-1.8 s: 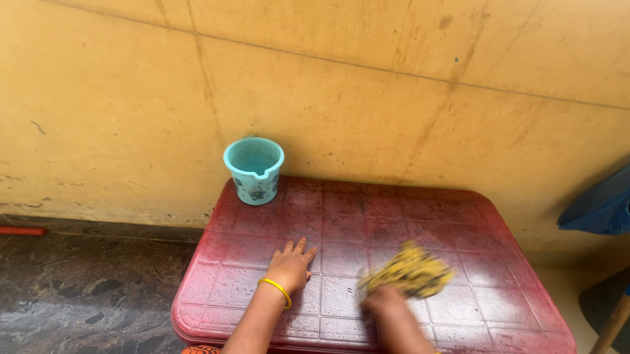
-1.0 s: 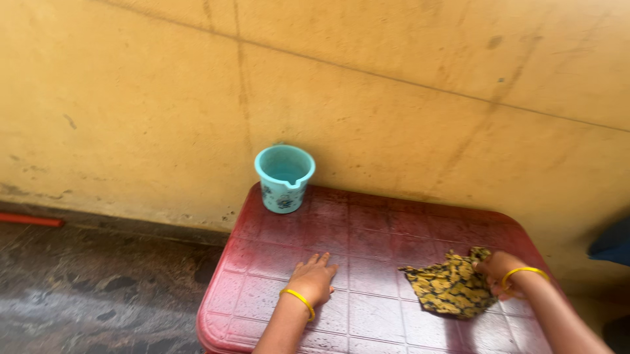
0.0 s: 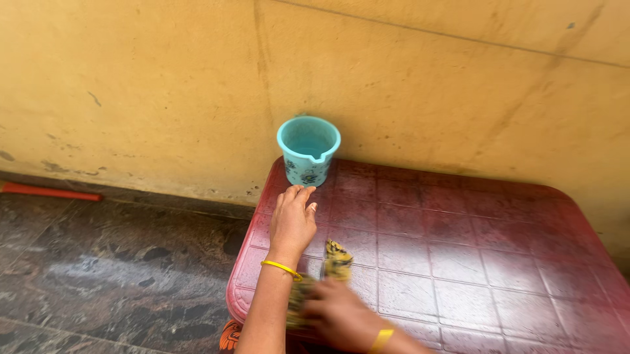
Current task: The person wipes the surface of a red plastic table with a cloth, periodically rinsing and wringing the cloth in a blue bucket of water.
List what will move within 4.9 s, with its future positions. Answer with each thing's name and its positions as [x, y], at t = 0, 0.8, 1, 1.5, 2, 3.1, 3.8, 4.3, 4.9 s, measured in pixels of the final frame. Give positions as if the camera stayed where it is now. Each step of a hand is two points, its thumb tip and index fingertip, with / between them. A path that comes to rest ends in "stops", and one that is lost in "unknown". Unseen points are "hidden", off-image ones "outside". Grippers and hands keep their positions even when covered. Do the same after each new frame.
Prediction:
yellow and black patterned cloth: [320, 280] [477, 277] [481, 268] [293, 258] [503, 287] [504, 216] [406, 197] [566, 191] outside
left hand: [314, 205]/[311, 187] [316, 252]/[317, 241] [316, 242]/[317, 230] [299, 214]/[297, 193] [375, 255]/[366, 225] [383, 272]/[382, 238] [381, 272]/[381, 236] [380, 262]/[381, 229] [386, 259]/[387, 228]
right hand: [317, 321]/[314, 319] [482, 257]/[479, 237] [465, 248]/[486, 236] [261, 288]/[255, 270] [498, 312]/[497, 287] [495, 222]/[498, 204] [409, 219]/[390, 213] [566, 208]/[550, 193] outside/[611, 332]

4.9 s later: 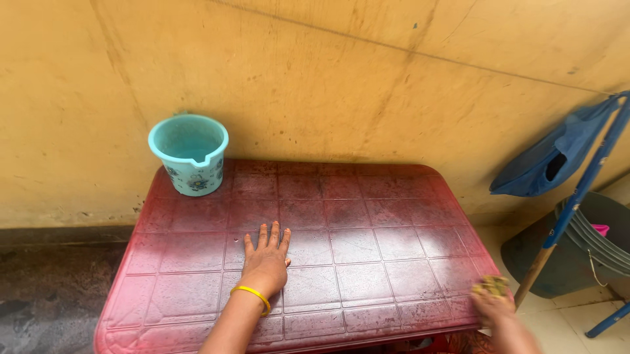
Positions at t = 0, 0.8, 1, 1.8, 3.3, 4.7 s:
yellow and black patterned cloth: [490, 291] [433, 238] [425, 237] [345, 208] [369, 234] [420, 294]
left hand: [289, 260]/[288, 229] [263, 255]/[261, 223] [262, 253]/[259, 221] [265, 234]/[258, 209] [238, 234]/[233, 214] [232, 240]/[225, 215]
right hand: [481, 309]/[465, 283] [479, 233]/[482, 225] [430, 241]/[433, 236] [367, 226]/[359, 216] [397, 207]/[397, 207] [419, 256]/[413, 258]

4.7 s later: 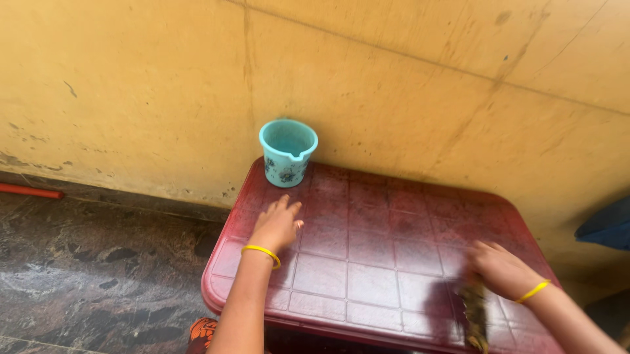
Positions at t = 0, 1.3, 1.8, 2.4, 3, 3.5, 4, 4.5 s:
yellow and black patterned cloth: [474, 310] [457, 244] [277, 196] [416, 251] [394, 193] [394, 186] [537, 301] [380, 187]
left hand: [301, 224]/[298, 202] [467, 253]/[471, 239] [265, 207]/[255, 203] [436, 281]/[429, 281] [382, 192]/[377, 188] [435, 195]/[415, 182] [547, 345]/[557, 331] [397, 206]/[388, 191]
right hand: [477, 275]/[470, 275] [551, 259]/[549, 251] [532, 256]/[527, 250] [514, 258]/[510, 251] [508, 265]/[504, 260] [513, 260]/[510, 256] [569, 253]/[563, 247] [562, 251]/[556, 246]

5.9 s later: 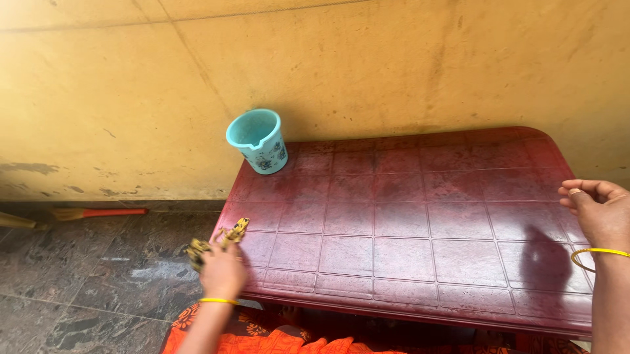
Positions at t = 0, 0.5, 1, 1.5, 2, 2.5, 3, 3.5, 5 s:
yellow and black patterned cloth: [217, 245] [478, 284] [412, 226] [450, 203] [577, 259] [385, 255] [454, 249] [360, 183] outside
left hand: [238, 260]/[232, 243] [470, 315]/[496, 297] [313, 223]/[308, 196] [311, 228]/[307, 201] [313, 231]/[311, 204] [314, 233]/[314, 205] [319, 234]/[316, 205] [311, 204]/[299, 182] [320, 218]/[314, 193]
right hand: [575, 189]/[567, 187] [568, 187]/[562, 183] [484, 192]/[481, 186] [473, 214]/[469, 208] [557, 277]/[557, 262] [418, 261]/[399, 242] [454, 240]/[466, 233] [357, 206]/[354, 200] outside

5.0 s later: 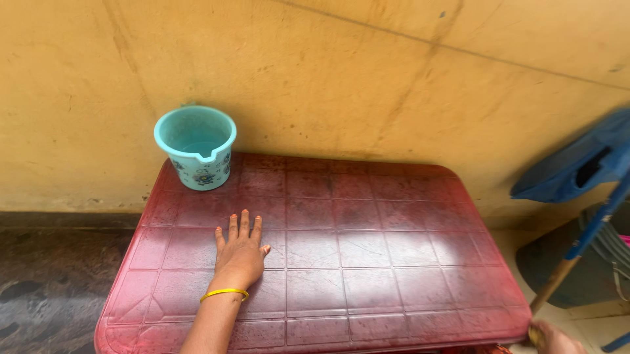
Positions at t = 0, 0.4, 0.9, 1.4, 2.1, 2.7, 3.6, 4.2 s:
yellow and black patterned cloth: [535, 336] [507, 261] [442, 212] [261, 264] [498, 276] [275, 289] [243, 236] [370, 296]
left hand: [268, 247]/[258, 216] [257, 247]/[249, 212] [255, 246]/[250, 211] [237, 223]/[221, 195] [236, 254]/[228, 235] [231, 252]/[224, 232] [208, 213]/[186, 184] [210, 224]/[194, 193]
right hand: [526, 324]/[524, 313] [538, 249]/[527, 231] [426, 218]/[425, 219] [228, 287]/[213, 279] [479, 300]/[480, 296] [302, 293]/[289, 278] [197, 258]/[194, 243] [387, 303]/[390, 302]

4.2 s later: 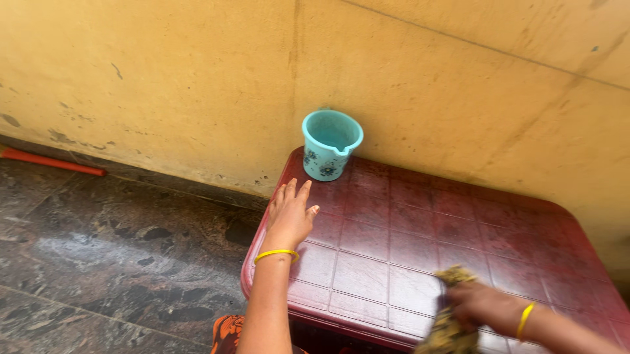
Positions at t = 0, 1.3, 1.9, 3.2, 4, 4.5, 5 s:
yellow and black patterned cloth: [451, 315] [332, 220] [606, 285] [429, 234] [459, 198] [626, 324] [385, 235]
left hand: [316, 209]/[307, 180] [320, 210]/[314, 190] [324, 223]/[318, 206] [317, 217]/[311, 201] [321, 219]/[314, 203] [325, 226]/[319, 212] [323, 223]/[316, 208]
right hand: [469, 326]/[473, 326] [346, 254]/[331, 244] [575, 292]/[578, 285] [416, 240]/[421, 231] [464, 214]/[467, 204] [592, 320]/[613, 320] [382, 272]/[379, 269]

